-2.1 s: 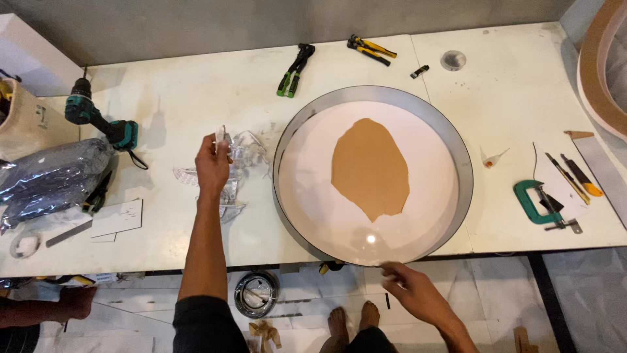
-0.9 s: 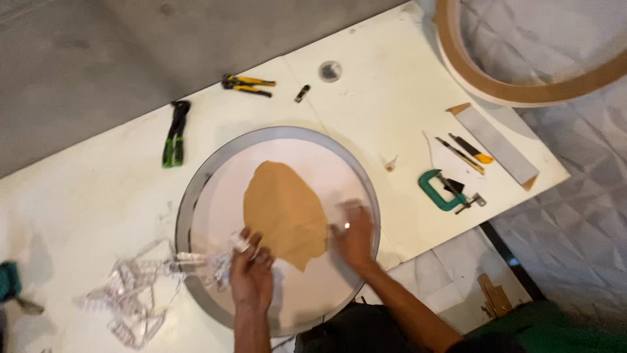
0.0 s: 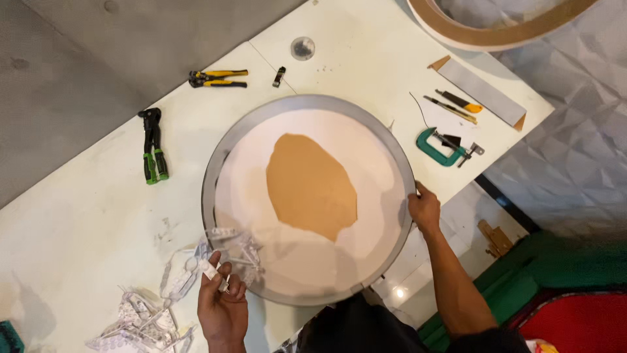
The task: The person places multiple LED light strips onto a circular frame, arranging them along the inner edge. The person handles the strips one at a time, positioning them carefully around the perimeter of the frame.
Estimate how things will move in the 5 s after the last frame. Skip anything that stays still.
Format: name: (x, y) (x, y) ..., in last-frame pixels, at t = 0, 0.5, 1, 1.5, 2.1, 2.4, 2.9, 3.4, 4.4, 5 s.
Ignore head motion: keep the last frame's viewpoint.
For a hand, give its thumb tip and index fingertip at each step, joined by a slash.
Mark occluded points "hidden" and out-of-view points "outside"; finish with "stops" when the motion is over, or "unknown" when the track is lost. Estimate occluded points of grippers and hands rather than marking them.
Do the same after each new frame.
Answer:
round grey-rimmed frame with white base: (309, 200) (307, 180) stops
string of white LED modules: (211, 261) (231, 243) (258, 223) (297, 219) (285, 233) (291, 224) (319, 189) (310, 189) (299, 194) (323, 182)
left hand: (220, 278)/(217, 256) (291, 280)/(283, 241) (295, 261)/(315, 247) (266, 248)/(260, 245) (306, 249)/(303, 240) (303, 236)/(299, 220) (265, 271)/(254, 258) (256, 252)/(252, 247) (295, 212)/(283, 195) (260, 225)/(259, 214)
right hand: (413, 197)/(409, 182) (313, 216)/(311, 213) (348, 196)/(338, 188) (388, 149)/(382, 138) (362, 184)/(354, 172) (315, 236)/(308, 226) (335, 59)/(336, 62) (327, 158)/(328, 150) (265, 183)/(262, 178) (354, 156)/(345, 145)

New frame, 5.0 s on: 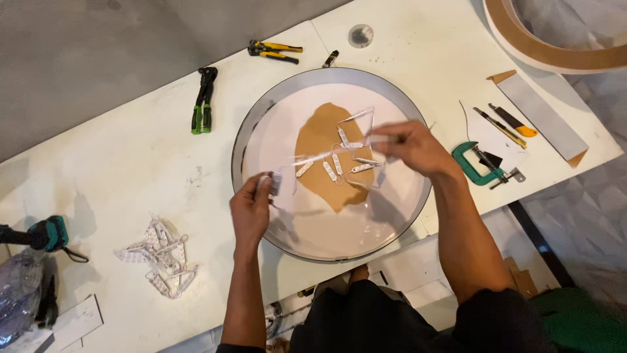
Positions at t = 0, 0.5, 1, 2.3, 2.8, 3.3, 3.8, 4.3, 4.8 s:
string of white LED modules: (338, 159) (344, 165) (348, 152) (340, 159) (348, 154) (345, 154) (349, 156) (358, 156) (361, 158)
left hand: (273, 184)/(275, 174) (282, 189)/(287, 200) (297, 199)/(293, 203) (321, 224)/(318, 219) (309, 203)/(314, 207) (314, 196)/(302, 185) (320, 210)/(318, 199) (332, 214)/(329, 208) (309, 243)/(307, 241)
right hand: (372, 139)/(367, 127) (339, 203)/(331, 185) (366, 82)/(362, 84) (348, 174)/(340, 168) (351, 196)/(345, 174) (319, 197)/(317, 185) (317, 213)/(317, 203) (338, 218)/(336, 209) (370, 199)/(371, 191)

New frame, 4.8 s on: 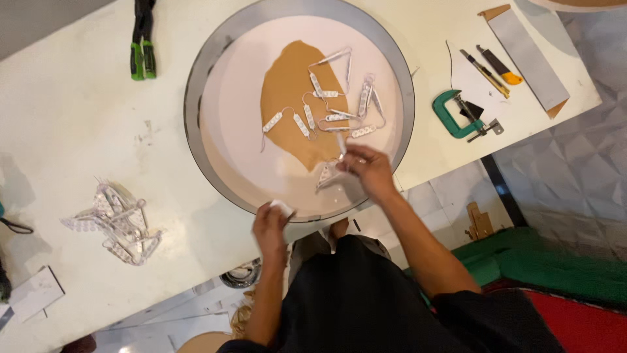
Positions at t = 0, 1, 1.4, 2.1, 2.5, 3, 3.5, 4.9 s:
left hand: (278, 207)/(276, 205) (308, 222)/(297, 224) stops
right hand: (343, 159)/(344, 150) (325, 192)/(317, 186) (324, 210)/(322, 207) (332, 215)/(328, 216) (331, 216)/(328, 216) (333, 217)/(329, 217) (332, 215)/(328, 216) (329, 213)/(327, 215)

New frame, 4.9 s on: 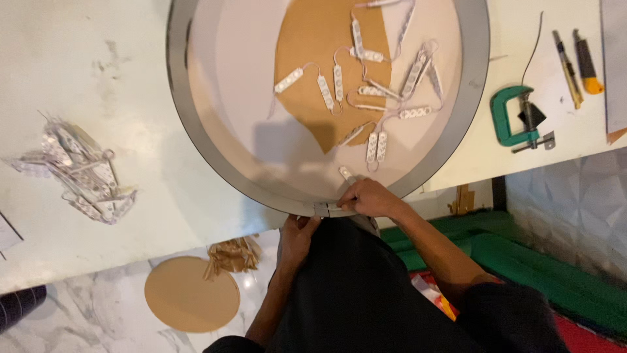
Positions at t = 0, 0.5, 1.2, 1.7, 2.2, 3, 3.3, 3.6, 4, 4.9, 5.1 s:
string of white LED modules: (369, 91) (371, 95) (372, 96) (371, 96) (372, 96) (373, 96) (372, 95) (371, 95) (372, 95) (362, 113) (362, 113)
left hand: (317, 219)/(305, 207) (316, 216)/(309, 210) (317, 212)/(316, 212) (316, 214)/(313, 216) (316, 216)/(312, 214) (316, 213)/(313, 215) (317, 218)/(312, 215) (319, 215)/(305, 208) (310, 214)/(295, 206) (272, 205)/(247, 197) (342, 205)/(337, 189)
right hand: (340, 208)/(337, 208) (342, 202)/(335, 200) (342, 204)/(335, 205) (342, 206)/(336, 207) (341, 210)/(335, 211) (343, 210)/(346, 213) (343, 206)/(347, 212) (349, 204)/(341, 201) (354, 180)/(356, 181) (351, 196)/(341, 189) (347, 198)/(342, 189)

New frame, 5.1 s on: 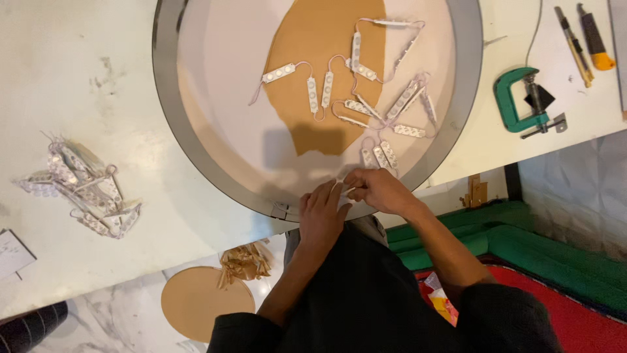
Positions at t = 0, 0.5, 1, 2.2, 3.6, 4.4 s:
left hand: (346, 202)/(339, 185) (342, 200)/(343, 190) (345, 203)/(347, 188) (309, 208)/(309, 203) (323, 200)/(325, 199) (284, 194)/(286, 183)
right hand: (350, 194)/(345, 185) (351, 190)/(345, 188) (352, 192)/(345, 190) (357, 193)/(349, 190) (349, 200)/(346, 196) (344, 211)/(340, 207)

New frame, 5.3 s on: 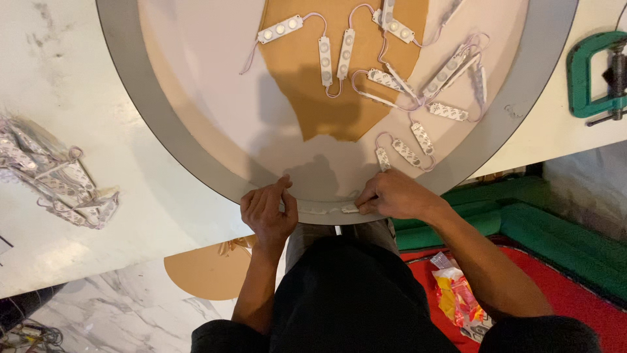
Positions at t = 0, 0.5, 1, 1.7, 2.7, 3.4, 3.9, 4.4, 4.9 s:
right hand: (355, 211)/(353, 207) (352, 210)/(352, 207) (354, 209)/(353, 206) (355, 210)/(353, 207) (353, 210)/(353, 206) (354, 209)/(351, 206) (355, 211)/(353, 208) (360, 228)/(358, 211) (364, 209)/(360, 207)

